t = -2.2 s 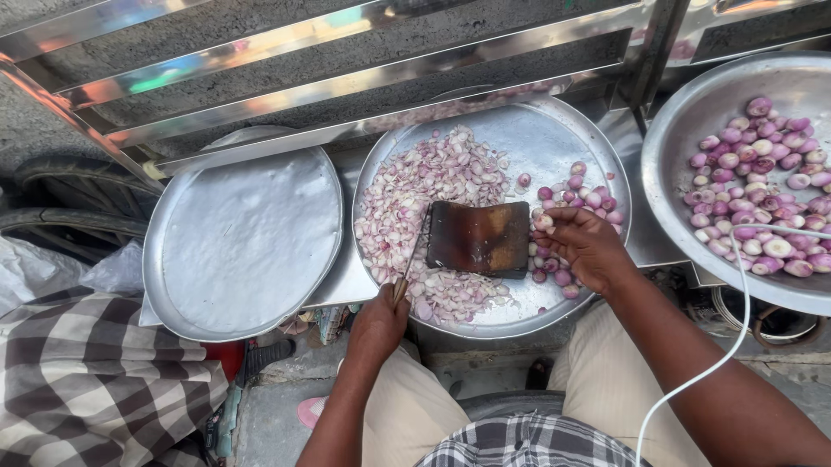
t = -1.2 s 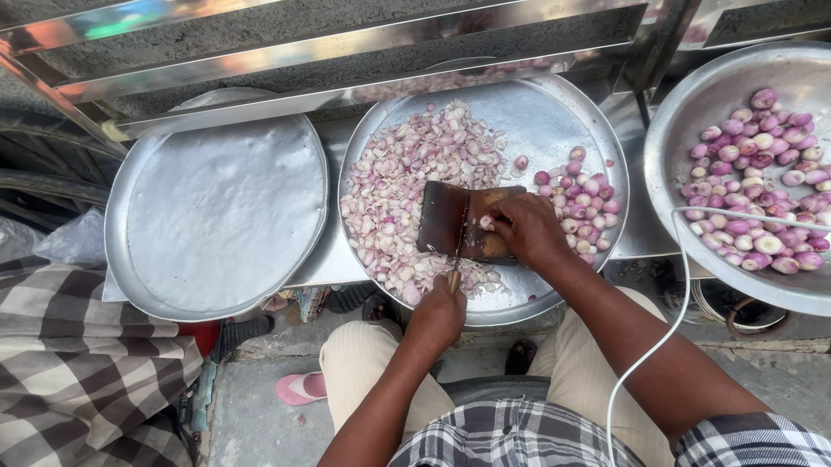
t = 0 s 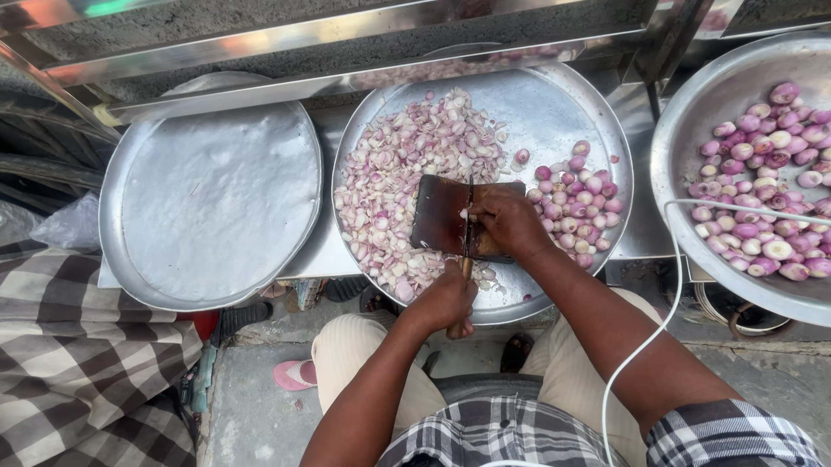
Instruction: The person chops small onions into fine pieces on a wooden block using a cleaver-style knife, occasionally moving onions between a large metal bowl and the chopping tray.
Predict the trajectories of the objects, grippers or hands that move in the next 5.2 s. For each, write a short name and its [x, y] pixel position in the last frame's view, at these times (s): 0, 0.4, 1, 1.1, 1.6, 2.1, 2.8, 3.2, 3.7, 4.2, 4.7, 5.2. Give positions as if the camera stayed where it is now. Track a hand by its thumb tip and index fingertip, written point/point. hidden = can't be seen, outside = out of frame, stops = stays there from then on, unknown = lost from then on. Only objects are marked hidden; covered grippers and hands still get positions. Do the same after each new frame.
wooden-handled knife: [467, 253] [471, 253] [466, 251] [473, 249] [461, 246] [466, 244] [472, 248] [470, 249] [421, 220] [436, 239] [423, 241] [451, 251]
small purple peeled onion: hidden hidden hidden hidden hidden hidden hidden hidden hidden [563, 209] [493, 222] [484, 219]
left hand: [473, 286]/[451, 270] [477, 283]/[464, 279] [477, 279]/[469, 274] [483, 280]/[474, 278] [468, 278]/[451, 274] [472, 278]/[453, 269] [483, 278]/[468, 273] [479, 279]/[470, 276] [425, 252]/[411, 253] [440, 278]/[424, 278] [432, 277]/[418, 280] [458, 291]/[448, 288]
right hand: [480, 220]/[476, 213] [482, 218]/[477, 212] [479, 219]/[476, 211] [479, 219]/[475, 212] [485, 216]/[469, 209] [483, 219]/[480, 216] [486, 220]/[483, 216] [481, 216]/[477, 212] [570, 198]/[566, 188] [564, 215]/[562, 202] [492, 220]/[495, 209] [485, 217]/[484, 209]

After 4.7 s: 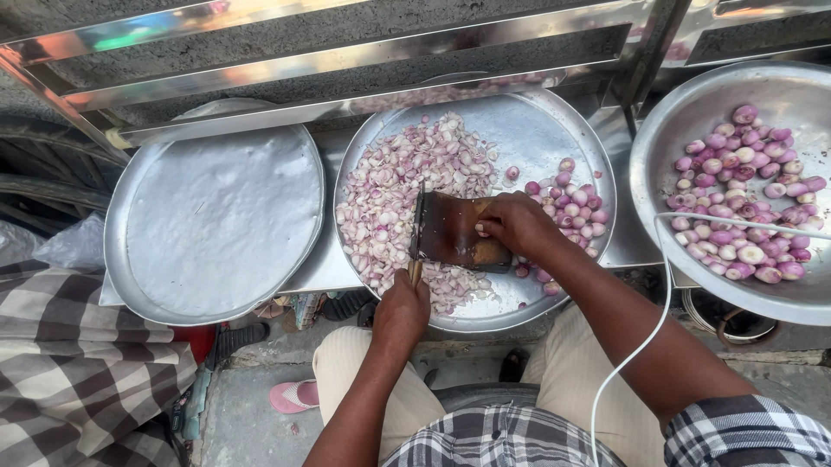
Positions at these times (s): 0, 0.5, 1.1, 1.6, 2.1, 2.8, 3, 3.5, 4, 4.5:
wooden-handled knife: [417, 249] [444, 258] [452, 256] [455, 248] [455, 265] [465, 262] stops
small purple peeled onion: [483, 230] [475, 227] [465, 229] [464, 232] [463, 235] [461, 234] [461, 227] [467, 230] [467, 238] [469, 237]
left hand: [425, 284]/[413, 287] [451, 296]/[441, 295] [458, 289]/[448, 289] [463, 282]/[451, 282] [464, 295]/[445, 287] [469, 291]/[456, 285] [469, 293]/[459, 288] [470, 288]/[460, 284] [461, 292]/[445, 287] [469, 294]/[453, 288]
right hand: [482, 228]/[485, 218] [475, 226]/[474, 217] [467, 229]/[463, 218] [468, 233]/[466, 225] [467, 233]/[466, 227] [467, 232]/[464, 225] [468, 231]/[466, 225] [470, 231]/[464, 224] [471, 235]/[467, 230] [472, 239]/[468, 234]

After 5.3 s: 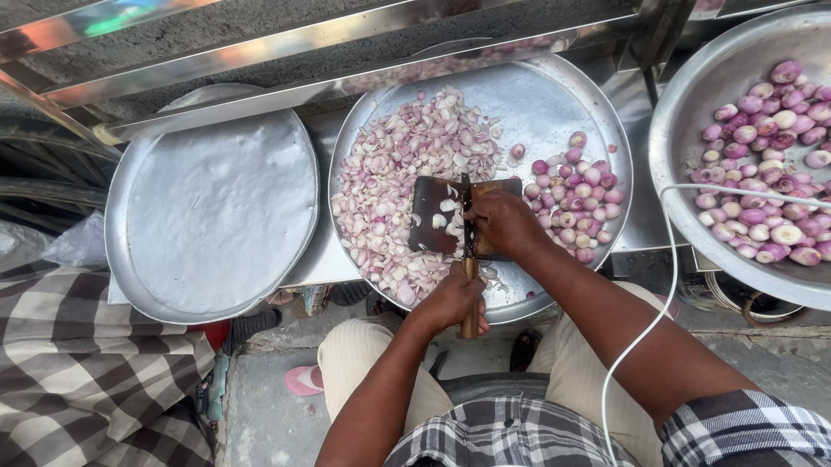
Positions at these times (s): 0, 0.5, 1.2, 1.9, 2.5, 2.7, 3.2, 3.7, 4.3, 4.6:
wooden-handled knife: [469, 252] [469, 255] [448, 249] [418, 245] [426, 266] [428, 272] [442, 254] [450, 244] [460, 238] [463, 247]
small pink peeled onion: [517, 152] [517, 152] [517, 152] [517, 152] [524, 147] [524, 142] [486, 212] [475, 211] stops
left hand: [481, 283]/[473, 275] [469, 291]/[452, 284] [429, 283]/[415, 278] [420, 285]/[405, 282] [430, 302]/[419, 294] [433, 306]/[422, 298] [441, 286]/[431, 285] [453, 279]/[442, 282] [470, 272]/[458, 270] [469, 284]/[455, 277]
right hand: [476, 222]/[471, 217] [499, 202]/[481, 176] [507, 198]/[492, 174] [503, 196]/[495, 173] [536, 151]/[530, 135] [526, 151]/[522, 142] [486, 217]/[476, 207] [477, 214]/[473, 204] stops

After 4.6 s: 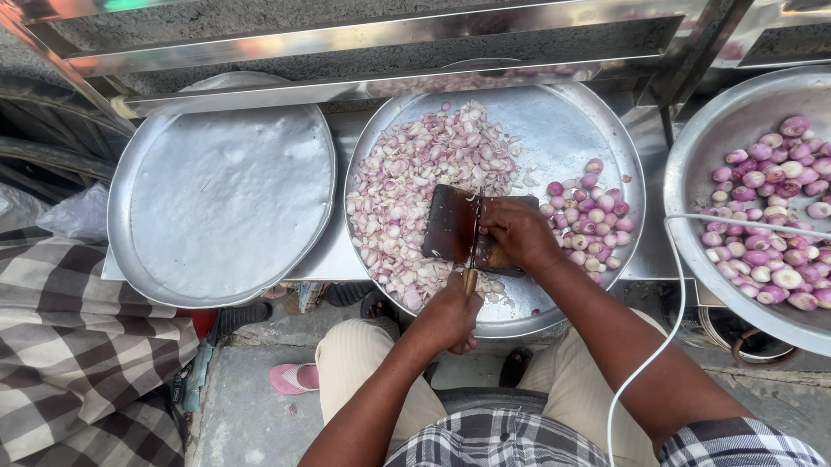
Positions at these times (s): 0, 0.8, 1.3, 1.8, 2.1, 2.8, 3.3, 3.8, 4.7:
wooden-handled knife: [474, 258] [476, 261] [478, 262] [465, 255] [469, 254] [477, 260] [482, 259] [470, 261] [450, 262]
left hand: [477, 295]/[462, 287] [481, 295]/[466, 288] [483, 296]/[471, 288] [470, 291]/[455, 287] [470, 291]/[455, 283] [483, 295]/[467, 285] [490, 290]/[482, 282] [470, 299]/[455, 293] [449, 301]/[434, 296]
right hand: [487, 227]/[483, 220] [484, 225]/[481, 220] [486, 228]/[482, 220] [485, 224]/[477, 214] [486, 227]/[483, 223] [490, 227]/[488, 224] [489, 225]/[486, 219] [519, 203]/[506, 179] [600, 245]/[591, 224]

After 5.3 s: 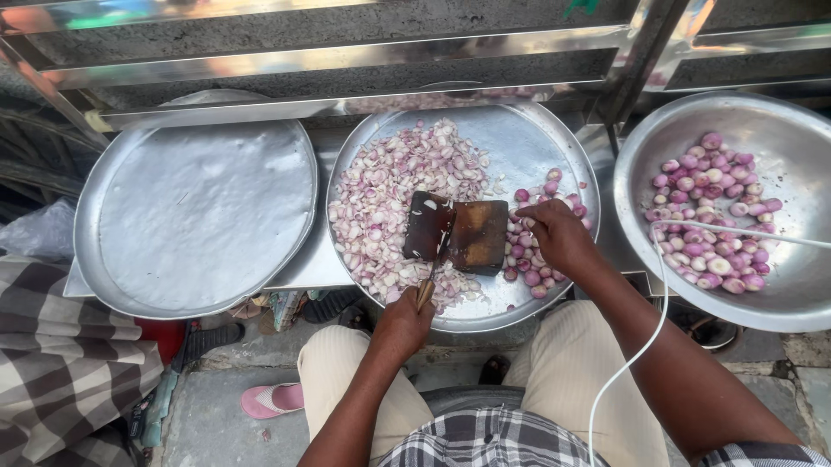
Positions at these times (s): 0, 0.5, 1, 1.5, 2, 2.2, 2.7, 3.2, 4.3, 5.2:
wooden-handled knife: [432, 272] [437, 258] [450, 255] [453, 260] [452, 265] [451, 266] [457, 265] [449, 257] [453, 264] [413, 251]
small purple peeled onion: [527, 222] [468, 228] [460, 233] [460, 231] [458, 234] [461, 237] [460, 234] [457, 236] [459, 232] hidden
left hand: [432, 302]/[422, 300] [439, 288]/[425, 287] [456, 286]/[444, 283] [459, 291]/[445, 289] [460, 294]/[446, 288] [463, 294]/[449, 291] [464, 293]/[454, 290] [452, 290]/[434, 284] [461, 291]/[450, 286] [420, 285]/[405, 285]
right hand: [526, 225]/[523, 212] [469, 229]/[462, 216] [464, 231]/[461, 223] [465, 231]/[461, 226] [464, 234]/[460, 228] [464, 234]/[461, 228] [465, 235]/[460, 229] [463, 237]/[461, 232] [462, 234]/[459, 229] [536, 245]/[520, 232]

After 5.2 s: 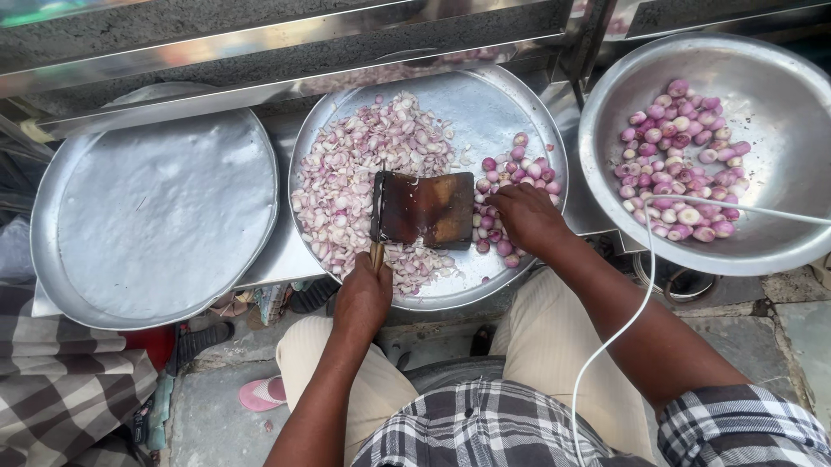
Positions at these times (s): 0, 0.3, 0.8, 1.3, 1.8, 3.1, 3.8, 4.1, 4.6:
wooden-handled knife: [379, 233] [403, 259] [408, 241] [417, 237] [421, 230] [421, 239] stops
small purple peeled onion: hidden [493, 202] [428, 208] [426, 212] [430, 214] [423, 213] [426, 210] stops
left hand: [389, 268]/[375, 269] [403, 293]/[391, 294] [415, 274]/[404, 275] [428, 269]/[417, 270] [429, 267]/[417, 262] [431, 270]/[420, 266] [427, 273]/[410, 264] [428, 274]/[411, 266] [436, 277]/[420, 270]
right hand: [506, 215]/[489, 203] [494, 211]/[486, 200] [430, 209]/[418, 197] [430, 208]/[424, 204] [433, 216]/[430, 209] [433, 214]/[424, 206] [433, 215]/[428, 212] stops

